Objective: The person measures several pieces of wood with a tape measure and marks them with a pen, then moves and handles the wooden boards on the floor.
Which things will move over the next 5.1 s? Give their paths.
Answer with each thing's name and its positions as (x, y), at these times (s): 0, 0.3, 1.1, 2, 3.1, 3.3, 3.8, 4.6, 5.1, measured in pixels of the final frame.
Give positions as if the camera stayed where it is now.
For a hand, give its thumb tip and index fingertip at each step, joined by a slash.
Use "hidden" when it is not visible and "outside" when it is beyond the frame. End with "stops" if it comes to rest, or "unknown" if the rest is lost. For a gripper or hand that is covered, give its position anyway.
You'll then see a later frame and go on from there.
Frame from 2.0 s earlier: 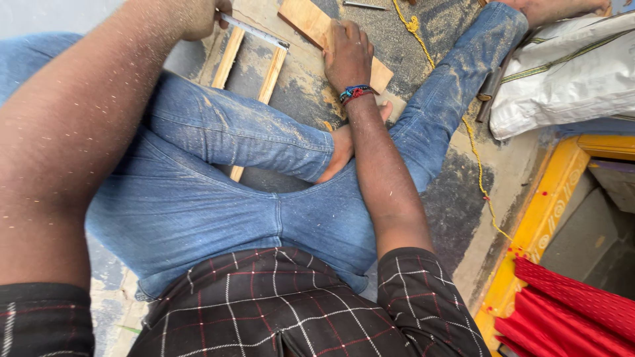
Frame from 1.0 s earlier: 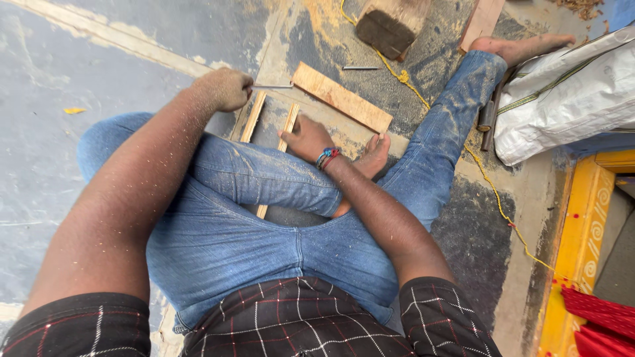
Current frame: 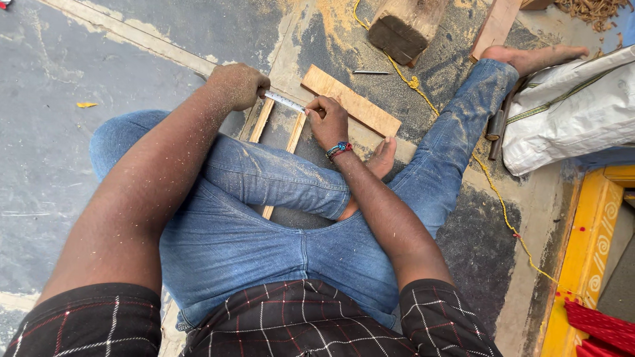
blue and white tape measure: (264, 93) (264, 92) (273, 85) hidden (407, 8) outside hidden hidden hidden
plain plywood strip: (258, 131) (258, 131) (258, 131) (273, 132) (474, 46) outside (326, 83) (282, 86) (289, 79)
notched plywood strip: (293, 145) (293, 145) (293, 145) (298, 154) (464, 150) (485, 169) (447, 124) (351, 110) (324, 100)
left hand: (258, 93)/(261, 93) (257, 97)/(264, 93) (266, 96)/(271, 90) (273, 138)/(262, 129) (470, 19)/(453, 2) outside (302, 81)/(303, 77) (269, 98)/(271, 92) (279, 94)/(276, 86)
right hand: (310, 111)/(311, 111) (308, 108)/(309, 108) (312, 111)/(330, 96) (299, 145)/(316, 131) (553, 137)/(514, 107) (591, 157)/(535, 122) (455, 107)/(486, 74) (350, 114)/(354, 99) (323, 102)/(324, 83)

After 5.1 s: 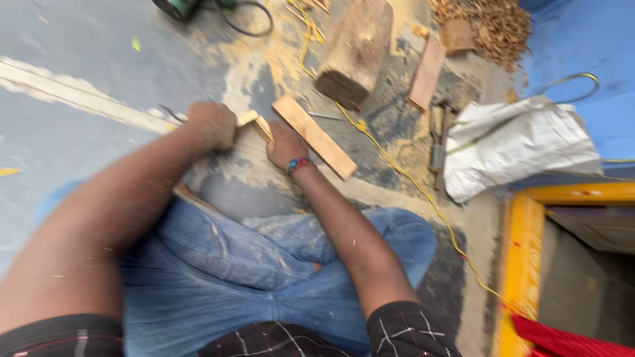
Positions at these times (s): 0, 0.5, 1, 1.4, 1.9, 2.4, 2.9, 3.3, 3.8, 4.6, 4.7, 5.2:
plain plywood strip: (230, 126) (221, 136) (222, 143) (224, 139) (227, 141) (225, 138) (227, 137) (228, 138) (216, 134) (221, 133) stops
notched plywood strip: (272, 139) (263, 147) (262, 153) (260, 149) (259, 150) (259, 147) (260, 146) (260, 145) (249, 139) (254, 138) stops
left hand: (223, 140)/(220, 131) (215, 152)/(213, 143) (214, 155)/(211, 148) (216, 155)/(214, 146) (215, 154)/(214, 146) (215, 153)/(215, 145) (216, 152)/(218, 143) (218, 152)/(218, 144) (211, 145)/(205, 142) (211, 148)/(228, 118) stops
right hand: (270, 142)/(269, 124) (254, 146)/(254, 120) (256, 153)/(251, 128) (258, 153)/(253, 126) (258, 154)/(253, 127) (261, 156)/(254, 125) (266, 156)/(257, 125) (266, 156)/(257, 125) (257, 149)/(246, 124) (259, 150)/(251, 118) stops

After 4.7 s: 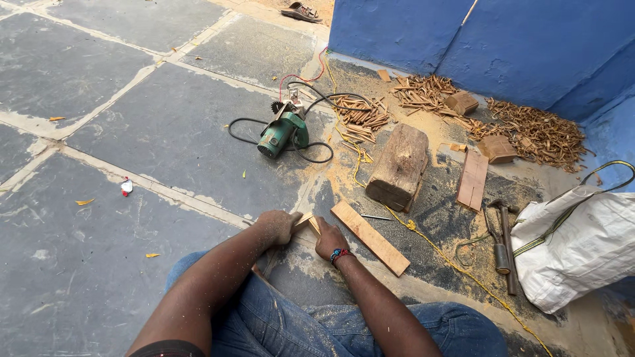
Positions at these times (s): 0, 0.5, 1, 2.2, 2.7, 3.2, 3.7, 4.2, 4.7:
plain plywood strip: (294, 224) (294, 224) (293, 222) (287, 221) (283, 224) (280, 220) (277, 202) (309, 190) (319, 204)
notched plywood strip: (319, 230) (319, 229) (318, 227) (314, 226) (321, 225) (331, 226) (332, 226) (336, 201) (333, 212)
left hand: (285, 235)/(300, 214) (284, 237)/(300, 212) (283, 234)/(300, 212) (279, 231)/(286, 218) (271, 235)/(275, 229) (272, 228)/(272, 222) (275, 215)/(273, 210) (302, 195)/(299, 193) (321, 208)/(313, 196)
right hand: (322, 240)/(317, 215) (322, 239)/(318, 216) (322, 238)/(317, 214) (315, 234)/(312, 213) (319, 236)/(321, 216) (334, 231)/(331, 216) (328, 216)/(333, 197) (336, 184)/(349, 167) (328, 186)/(343, 170)

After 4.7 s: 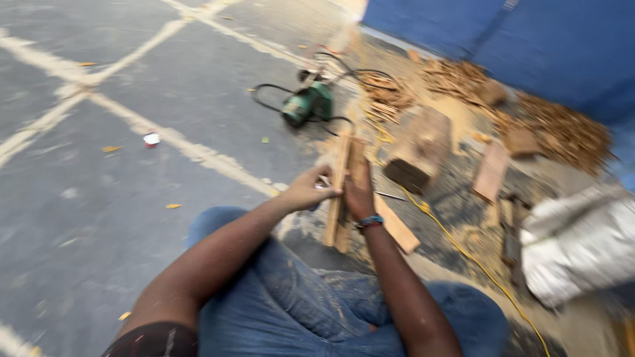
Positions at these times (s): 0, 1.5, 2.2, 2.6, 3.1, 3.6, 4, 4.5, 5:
plain plywood strip: (337, 188) (325, 192) (323, 188) (315, 191) (307, 198) (307, 194) (307, 193) (298, 194) (300, 197)
notched plywood strip: (348, 198) (383, 197) (381, 195) (376, 204) (353, 215) (355, 216) (358, 212) (365, 238) (365, 238)
left hand: (339, 193)/(331, 179) (336, 195)/(350, 170) (334, 192)/(348, 168) (328, 192)/(339, 170) (313, 201)/(318, 189) (303, 201)/(304, 199) (305, 201)/(301, 197) (297, 196)/(294, 193) (295, 200)/(298, 195)
right hand: (348, 171)/(366, 157) (377, 190)/(373, 171) (375, 192)/(372, 169) (366, 193)/(361, 174) (356, 212)/(350, 201) (352, 225)/(354, 206) (352, 210)/(360, 187) (382, 213)/(400, 201) (369, 217)/(386, 202)

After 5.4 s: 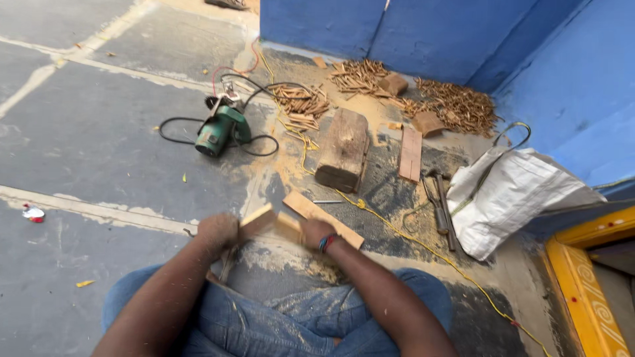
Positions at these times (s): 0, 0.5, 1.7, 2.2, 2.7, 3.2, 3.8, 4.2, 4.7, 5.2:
blue and white tape measure: hidden (247, 227) (259, 242) (263, 242) (262, 240) (262, 241) hidden hidden hidden hidden
plain plywood strip: (241, 229) (266, 209) (284, 223) (284, 220) (284, 218) (283, 220) (257, 227) (261, 215) (256, 221) (255, 222)
notched plywood strip: (300, 234) (315, 209) (308, 212) (306, 215) (305, 215) (305, 219) (301, 220) (296, 224) (319, 237) (319, 237)
plywood strip with handwritten numbers: (323, 219) (323, 219) (323, 219) (323, 219) (323, 219) (323, 219) (323, 219) (323, 219) (315, 198) (319, 201)
left hand: (236, 234)/(232, 231) (260, 202)/(261, 196) (280, 218)/(281, 207) (279, 215)/(280, 208) (278, 211)/(279, 207) (280, 214)/(279, 212) (260, 223)/(253, 223) (254, 222)/(250, 221) (249, 228)/(248, 228) (248, 227)/(247, 221)
right hand: (298, 239)/(303, 227) (323, 182)/(318, 173) (299, 196)/(307, 178) (298, 198)/(306, 180) (297, 200)/(304, 183) (297, 205)/(304, 187) (303, 226)/(301, 211) (302, 234)/(300, 222) (306, 212)/(316, 204) (323, 217)/(333, 201)

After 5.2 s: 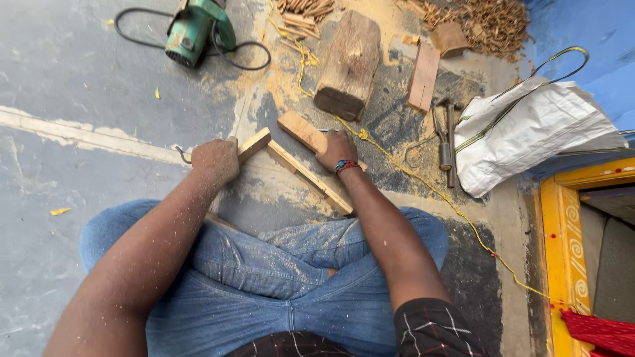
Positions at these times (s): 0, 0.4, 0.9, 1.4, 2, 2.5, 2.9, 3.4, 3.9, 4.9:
blue and white tape measure: hidden hidden (244, 158) (231, 141) (222, 138) (231, 153) (236, 168) (224, 171) hidden hidden
plain plywood strip: (238, 154) (239, 153) (226, 168) (226, 168) (226, 168) (226, 168) (226, 168) (232, 158) (234, 155) (245, 151)
notched plywood strip: (310, 177) (310, 177) (310, 177) (310, 177) (310, 177) (310, 177) (310, 177) (310, 177) (310, 177) (298, 159)
plywood strip with handwritten numbers: (319, 142) (318, 112) (285, 132) (283, 145) (276, 149) (313, 99) (321, 104) (334, 109) (331, 152) (334, 151)
left hand: (230, 159)/(229, 151) (249, 149)/(241, 132) (259, 126)/(266, 120) (237, 108)/(242, 109) (224, 104)/(223, 97) (251, 130)/(249, 136) (268, 153)/(265, 158) (248, 155)/(239, 151) (224, 155)/(222, 149) (243, 146)/(233, 149)
right hand: (317, 151)/(329, 132) (330, 117)/(317, 111) (301, 142)/(283, 125) (296, 149)/(282, 138) (293, 145)/(280, 138) (345, 103)/(311, 103) (333, 111)/(330, 109) (343, 111)/(341, 100) (336, 142)/(335, 137) (293, 151)/(298, 142)

